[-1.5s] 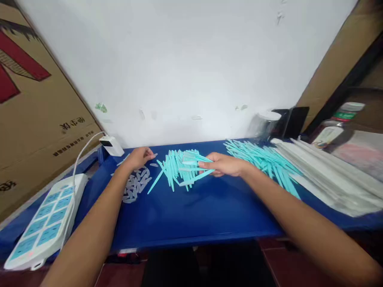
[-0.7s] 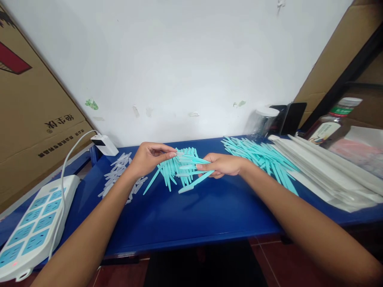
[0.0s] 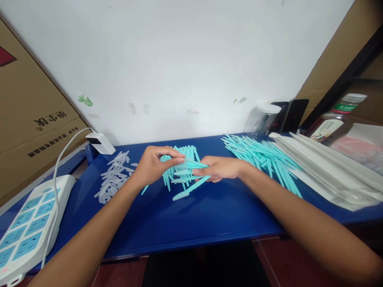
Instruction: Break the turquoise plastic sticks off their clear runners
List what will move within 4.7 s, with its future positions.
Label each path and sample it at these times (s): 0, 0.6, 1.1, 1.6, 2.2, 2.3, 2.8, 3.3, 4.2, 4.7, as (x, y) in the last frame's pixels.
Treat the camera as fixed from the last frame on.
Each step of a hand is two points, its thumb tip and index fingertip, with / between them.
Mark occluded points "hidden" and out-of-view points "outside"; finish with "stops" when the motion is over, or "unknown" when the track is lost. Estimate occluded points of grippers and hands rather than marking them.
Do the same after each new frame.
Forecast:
bunch of turquoise plastic sticks: (191, 174) (239, 124) (241, 143) hidden hidden hidden hidden hidden hidden hidden
bunch of turquoise plastic sticks: hidden hidden hidden hidden (192, 159) (192, 160) (195, 151) (193, 150) (193, 145) (194, 145)
small clear plastic piece: hidden hidden hidden hidden hidden hidden (148, 163) (150, 161) (176, 151) (176, 150)
left hand: (184, 159)/(184, 157) (172, 145)/(174, 146) (170, 148)/(171, 150) (169, 148)/(170, 150) (155, 163)/(141, 165) (155, 167)/(142, 168) (151, 164)/(142, 163) (154, 165)/(148, 163) (177, 153)/(175, 152) (176, 151)/(175, 150)
right hand: (193, 173)/(202, 178) (236, 126)/(238, 134) (243, 143)/(252, 145) unknown

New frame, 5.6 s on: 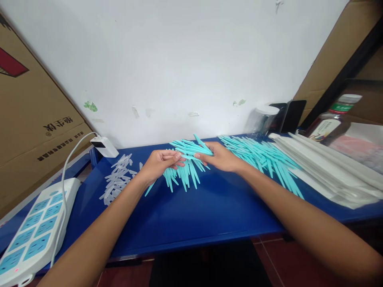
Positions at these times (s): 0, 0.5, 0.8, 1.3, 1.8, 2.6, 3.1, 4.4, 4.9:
bunch of turquoise plastic sticks: (194, 149) (194, 147) (199, 143) (199, 143) (196, 147) (195, 150) (196, 149) (197, 146) (197, 144)
small clear plastic piece: hidden hidden hidden (146, 172) (175, 149) (181, 154) hidden hidden hidden
left hand: (183, 155)/(184, 158) (178, 157)/(177, 157) (152, 172)/(145, 168) (155, 170)/(148, 167) (173, 148)/(172, 147) (179, 153)/(175, 152) (159, 167)/(154, 165) (169, 152)/(170, 152) (170, 152)/(169, 148)
right hand: (195, 156)/(201, 159) (195, 153)/(201, 159) (199, 148)/(208, 155) (199, 149)/(208, 155) (196, 153)/(208, 161) (194, 157)/(207, 165) (195, 154)/(208, 161) (198, 150)/(209, 155) (198, 148)/(211, 154)

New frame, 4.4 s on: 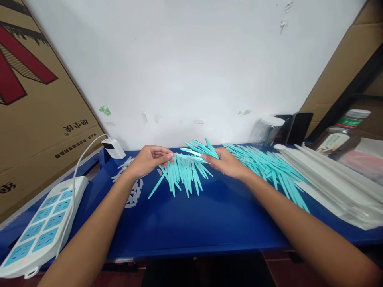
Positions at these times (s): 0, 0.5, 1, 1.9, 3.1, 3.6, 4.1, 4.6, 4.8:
bunch of turquoise plastic sticks: (202, 152) (201, 151) (202, 151) (199, 157) (198, 160) (200, 156) (201, 155) (198, 160) (198, 158)
small clear plastic piece: (175, 155) (176, 154) (175, 153) (183, 164) hidden hidden hidden hidden hidden
small clear plastic piece: hidden hidden hidden hidden (175, 159) (176, 158) (179, 156) (184, 163) hidden
left hand: (174, 157)/(175, 157) (175, 156)/(174, 152) (174, 156)/(173, 150) (182, 166)/(181, 161) (173, 158)/(173, 158) (175, 158)/(175, 157) (177, 159)/(177, 154) (181, 163)/(181, 158) (172, 160)/(173, 149)
right hand: (202, 157)/(213, 162) (202, 154)/(215, 161) (202, 155)/(216, 160) (198, 162)/(211, 169) (199, 163)/(213, 171) (201, 159)/(215, 169) (202, 157)/(215, 168) (198, 164)/(211, 170) (199, 161)/(214, 169)

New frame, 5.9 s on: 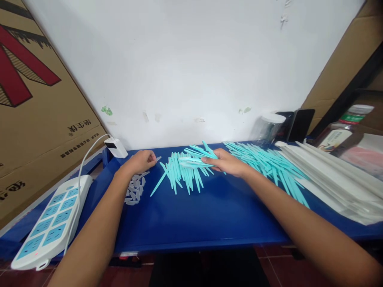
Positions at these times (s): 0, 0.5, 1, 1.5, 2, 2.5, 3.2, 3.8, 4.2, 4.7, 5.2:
bunch of turquoise plastic sticks: (200, 156) (200, 160) (199, 164) (199, 163) (205, 149) (211, 143) (224, 142) (214, 144) (200, 158) (199, 164) (195, 169)
small clear plastic piece: (158, 159) (176, 163) (178, 158) (184, 159) hidden hidden hidden hidden hidden hidden hidden
small clear plastic piece: hidden hidden hidden hidden hidden hidden hidden (156, 162) (178, 152) (180, 153) (187, 161)
left hand: (159, 164)/(156, 163) (177, 165)/(174, 164) (176, 159)/(177, 158) (184, 158)/(183, 159) unknown
right hand: (201, 162)/(215, 163) (200, 164)/(216, 167) (201, 168)/(217, 173) (200, 168)/(214, 172) (204, 150)/(213, 158) (208, 144)/(218, 152) (227, 145)/(230, 147) (214, 145)/(220, 155) (202, 160)/(212, 169) (201, 167)/(208, 177) (196, 172)/(211, 173)

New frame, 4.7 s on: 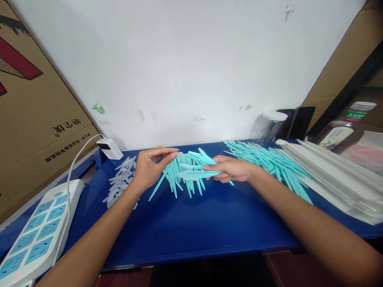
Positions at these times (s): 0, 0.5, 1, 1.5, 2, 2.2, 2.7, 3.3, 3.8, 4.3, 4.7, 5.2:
bunch of turquoise plastic sticks: (200, 166) (197, 171) (201, 161) (202, 163) (198, 171) (197, 171) (198, 170) (198, 174) (194, 177) (196, 168) stops
small clear plastic piece: (181, 154) (188, 163) hidden hidden hidden hidden hidden hidden hidden hidden hidden hidden
small clear plastic piece: hidden hidden hidden (153, 156) (178, 156) (179, 156) (182, 156) (187, 164) (189, 168) hidden hidden hidden
left hand: (177, 156)/(178, 152) (187, 165)/(189, 164) (141, 174)/(138, 169) (157, 160)/(155, 157) (176, 153)/(174, 153) (177, 154)/(176, 155) (180, 159)/(177, 157) (184, 166)/(185, 162) (186, 169)/(188, 166) (163, 160)/(163, 160) (136, 168)/(134, 165) (138, 165)/(138, 163)
right hand: (203, 169)/(210, 178) (198, 174)/(214, 174) (205, 166)/(219, 168) (203, 168)/(219, 169) (199, 174)/(208, 182) (199, 175)/(204, 186) (201, 174)/(206, 184) (201, 179)/(211, 183) (196, 186)/(210, 185) (200, 178)/(213, 175) (201, 179)/(211, 175) (200, 168)/(210, 171)

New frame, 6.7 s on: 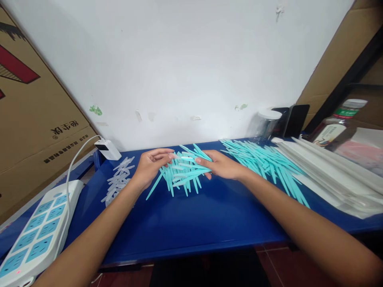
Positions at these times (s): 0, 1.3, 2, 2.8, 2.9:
small clear plastic piece: hidden hidden hidden (147, 179) (152, 170)
left hand: (174, 156)/(173, 152) (178, 159)/(176, 156) (159, 160)/(158, 160) (149, 181)/(144, 181) (154, 171)/(150, 172)

